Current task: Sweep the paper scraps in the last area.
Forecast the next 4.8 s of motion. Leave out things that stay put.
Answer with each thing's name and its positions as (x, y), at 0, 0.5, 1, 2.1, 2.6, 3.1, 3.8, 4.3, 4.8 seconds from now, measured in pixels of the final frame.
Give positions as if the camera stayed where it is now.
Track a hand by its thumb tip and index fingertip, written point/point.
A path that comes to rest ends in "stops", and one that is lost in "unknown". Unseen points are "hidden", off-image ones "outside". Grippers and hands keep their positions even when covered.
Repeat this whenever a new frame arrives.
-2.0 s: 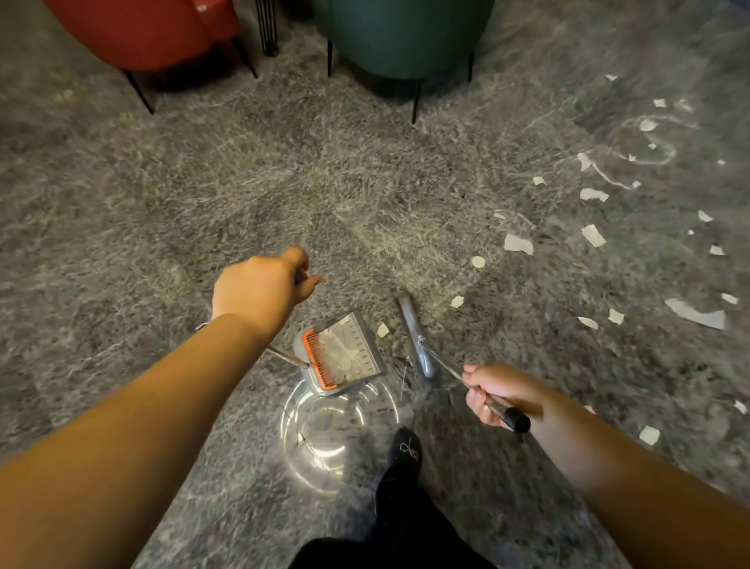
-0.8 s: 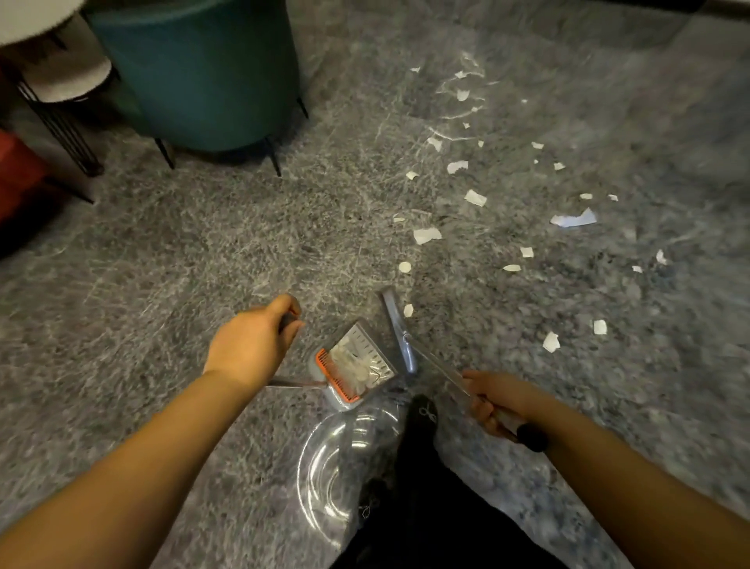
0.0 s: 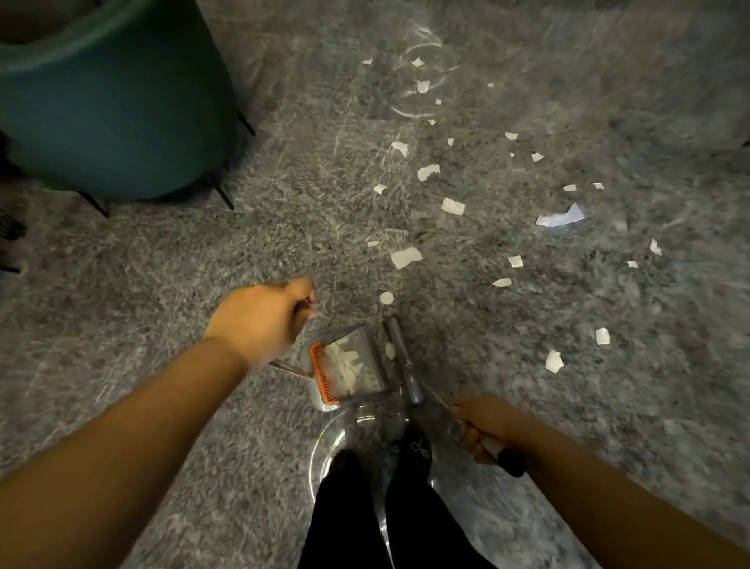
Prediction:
gray dustpan with orange comb: (348, 367) (309, 352) (321, 267) (335, 170) (365, 135) (351, 114) (292, 95) (284, 92) (354, 93)
broom with metal handle: (411, 370) (356, 359) (402, 280) (400, 200) (432, 187) (377, 164) (367, 150) (315, 136) (389, 137)
wide torn paper scrap: (405, 257) (405, 257) (405, 257) (405, 257) (405, 257) (354, 244) hidden hidden hidden
left hand: (312, 309)/(310, 298) (273, 288)/(270, 281) (293, 210)/(287, 206) (315, 112)/(308, 106) (349, 80)/(342, 76) (331, 62)/(323, 60) (280, 46)/(273, 43) (282, 42)/(275, 40) (343, 48)/(339, 45)
right hand: (458, 416)/(449, 415) (419, 416)/(400, 401) (442, 327)/(432, 324) (427, 244)/(419, 238) (451, 213)/(445, 219) (415, 191)/(409, 201) (385, 175)/(379, 173) (354, 155)/(349, 151) (414, 178)/(409, 166)

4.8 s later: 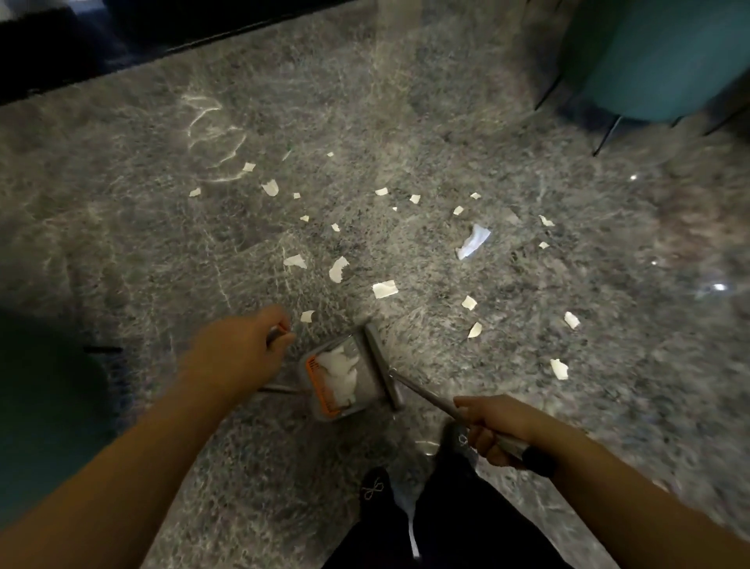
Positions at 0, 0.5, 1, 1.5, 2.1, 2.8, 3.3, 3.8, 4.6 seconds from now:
gray dustpan with orange comb: (341, 377) (485, 302) (547, 243) (544, 235) (600, 238) (723, 245) (731, 240) (735, 244) (708, 243)
broom with metal handle: (391, 374) (536, 317) (588, 276) (551, 265) (638, 270) (736, 305) (720, 274) (728, 277) (697, 279)
left hand: (289, 333)/(281, 332) (457, 252)/(449, 248) (534, 200)/(526, 196) (530, 189)/(522, 186) (582, 189)/(578, 183) (726, 211)/(725, 203) (729, 204)/(734, 197) (730, 208)/(728, 201) (706, 210)/(701, 205)
right hand: (463, 413)/(448, 403) (590, 365)/(572, 362) (621, 311)/(627, 308) (597, 299)/(590, 296) (669, 325)/(652, 316) outside outside/(748, 312) outside/(749, 320) (727, 334)/(735, 326)

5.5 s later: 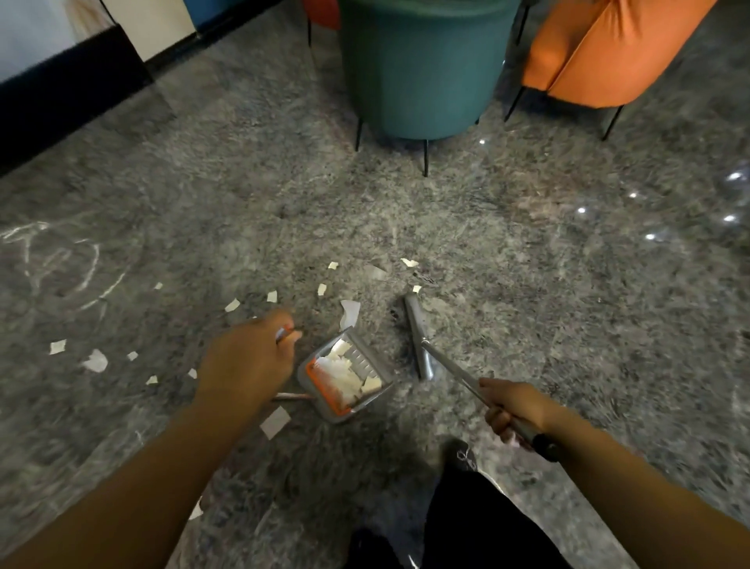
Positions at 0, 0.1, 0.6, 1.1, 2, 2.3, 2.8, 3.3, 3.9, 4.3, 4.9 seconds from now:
gray dustpan with orange comb: (346, 375) (330, 360) (331, 271) (387, 189) (377, 181) (366, 182) (337, 197) (273, 232) (256, 211) (256, 200) (249, 216)
broom with metal handle: (425, 344) (419, 326) (425, 230) (438, 183) (405, 199) (380, 213) (367, 203) (329, 227) (317, 183) (311, 197) (278, 225)
long bluish paper scrap: (349, 313) (349, 313) (349, 313) (349, 313) (355, 266) (333, 275) (328, 275) (299, 291) (291, 300) (292, 299) hidden
left hand: (294, 328)/(286, 333) (280, 317)/(271, 319) (289, 224)/(284, 229) (346, 158)/(342, 164) (338, 144)/(336, 145) (336, 150)/(330, 152) (292, 176)/(285, 179) (216, 203)/(211, 208) (210, 187)/(202, 189) (209, 180)/(198, 184) (204, 206)/(194, 208)
right hand: (484, 390)/(471, 384) (472, 368)/(465, 369) (464, 247)/(464, 252) (471, 199)/(473, 196) (443, 213)/(439, 212) (427, 217)/(419, 229) (411, 218)/(399, 218) (372, 236)/(369, 244) (353, 186)/(350, 194) (345, 196)/(344, 199) (320, 214)/(315, 227)

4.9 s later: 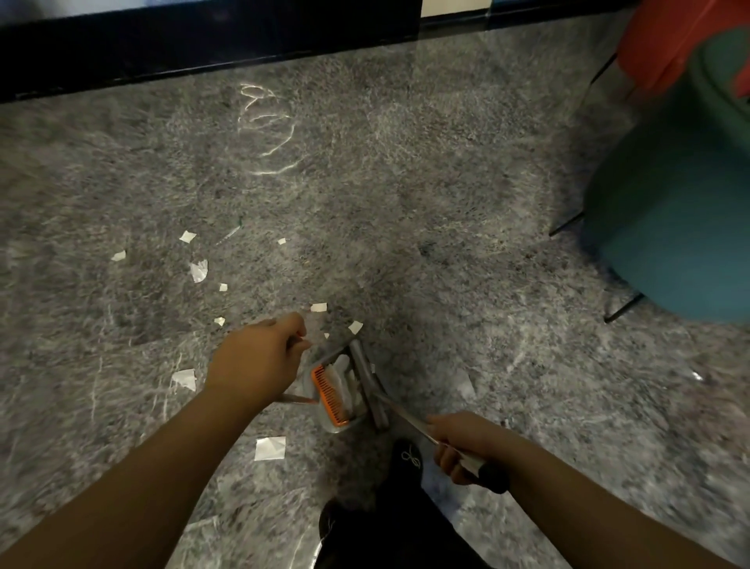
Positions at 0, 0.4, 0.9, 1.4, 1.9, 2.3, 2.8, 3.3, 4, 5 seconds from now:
gray dustpan with orange comb: (346, 388) (292, 414) (245, 356) (250, 295) (243, 301) (216, 352) (121, 541) outside outside outside
broom with metal handle: (377, 393) (351, 390) (349, 312) (331, 255) (295, 296) (254, 344) (204, 444) (205, 481) outside (77, 398)
left hand: (308, 341)/(297, 334) (228, 366)/(217, 366) (180, 322)/(171, 323) (196, 268)/(185, 268) (197, 279)/(187, 282) (163, 338)/(151, 339) outside outside outside outside
right hand: (431, 429)/(415, 429) (413, 427)/(410, 422) (399, 329)/(405, 331) (372, 266)/(366, 274) (346, 307)/(342, 320) (321, 343)/(314, 351) (290, 418)/(270, 422) (261, 461)/(259, 458) (236, 531)/(229, 532) (129, 379)/(128, 377)

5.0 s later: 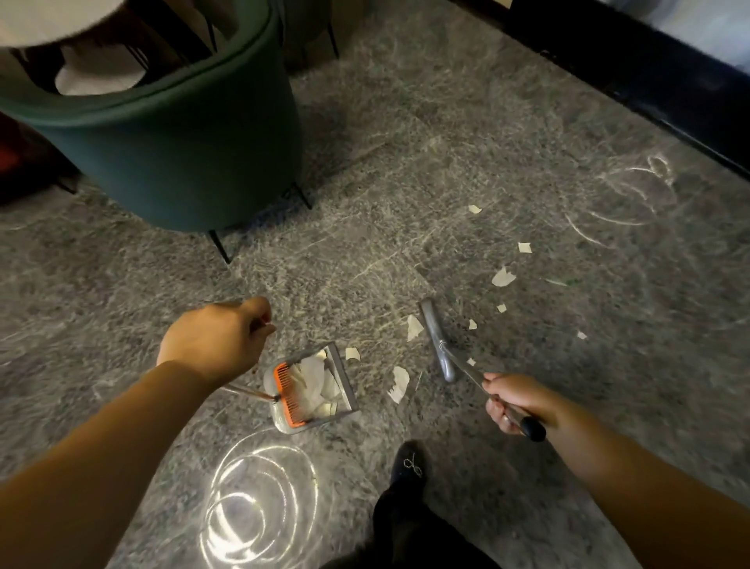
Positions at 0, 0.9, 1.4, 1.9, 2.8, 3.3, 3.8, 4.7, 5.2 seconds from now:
gray dustpan with orange comb: (311, 388) (270, 363) (239, 375) (258, 362) (316, 346) (364, 307) (479, 263) (508, 235) (487, 218)
broom with metal handle: (444, 346) (329, 379) (293, 383) (343, 373) (341, 332) (423, 329) (543, 317) (500, 274) (525, 260)
left hand: (272, 326)/(261, 320) (253, 293)/(245, 288) (223, 297)/(215, 291) (241, 290)/(236, 284) (302, 273)/(293, 268) (347, 242)/(341, 237) (483, 207)/(480, 201) (512, 187)/(504, 180) (486, 164)/(483, 159)
right hand: (487, 386)/(480, 377) (365, 438)/(355, 434) (339, 441)/(328, 453) (382, 442)/(381, 431) (386, 417)/(384, 401) (463, 411)/(460, 395) (574, 373)/(565, 365) (536, 331)/(523, 324) (546, 318)/(535, 309)

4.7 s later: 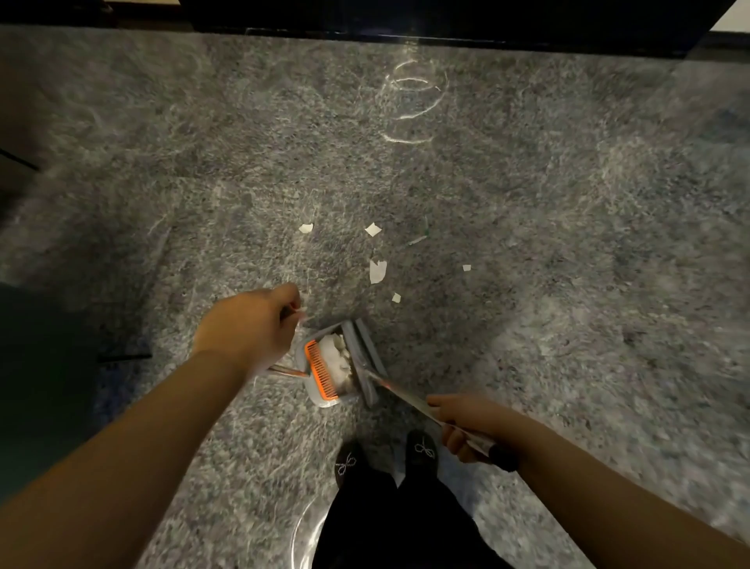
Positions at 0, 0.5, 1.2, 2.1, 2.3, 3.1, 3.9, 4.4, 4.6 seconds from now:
gray dustpan with orange comb: (340, 364) (305, 365) (317, 229) (303, 178) (297, 173) (283, 101) (275, 91) (229, 88) (203, 89)
broom with metal handle: (367, 371) (377, 343) (411, 245) (331, 199) (336, 187) (385, 136) (297, 144) (266, 120) (249, 111)
left hand: (302, 311)/(289, 309) (257, 306)/(249, 305) (283, 170)/(274, 169) (275, 125)/(267, 121) (263, 118)/(254, 115) (254, 55)/(244, 50) (245, 53)/(235, 50) (167, 45)/(157, 44) (137, 46)/(125, 43)
right hand: (437, 413)/(423, 400) (436, 400)/(421, 387) (450, 280)/(447, 282) (384, 231)/(372, 223) (378, 220)/(373, 225) (412, 159)/(407, 163) (342, 157)/(336, 162) (315, 135)/(308, 140) (301, 125)/(294, 135)

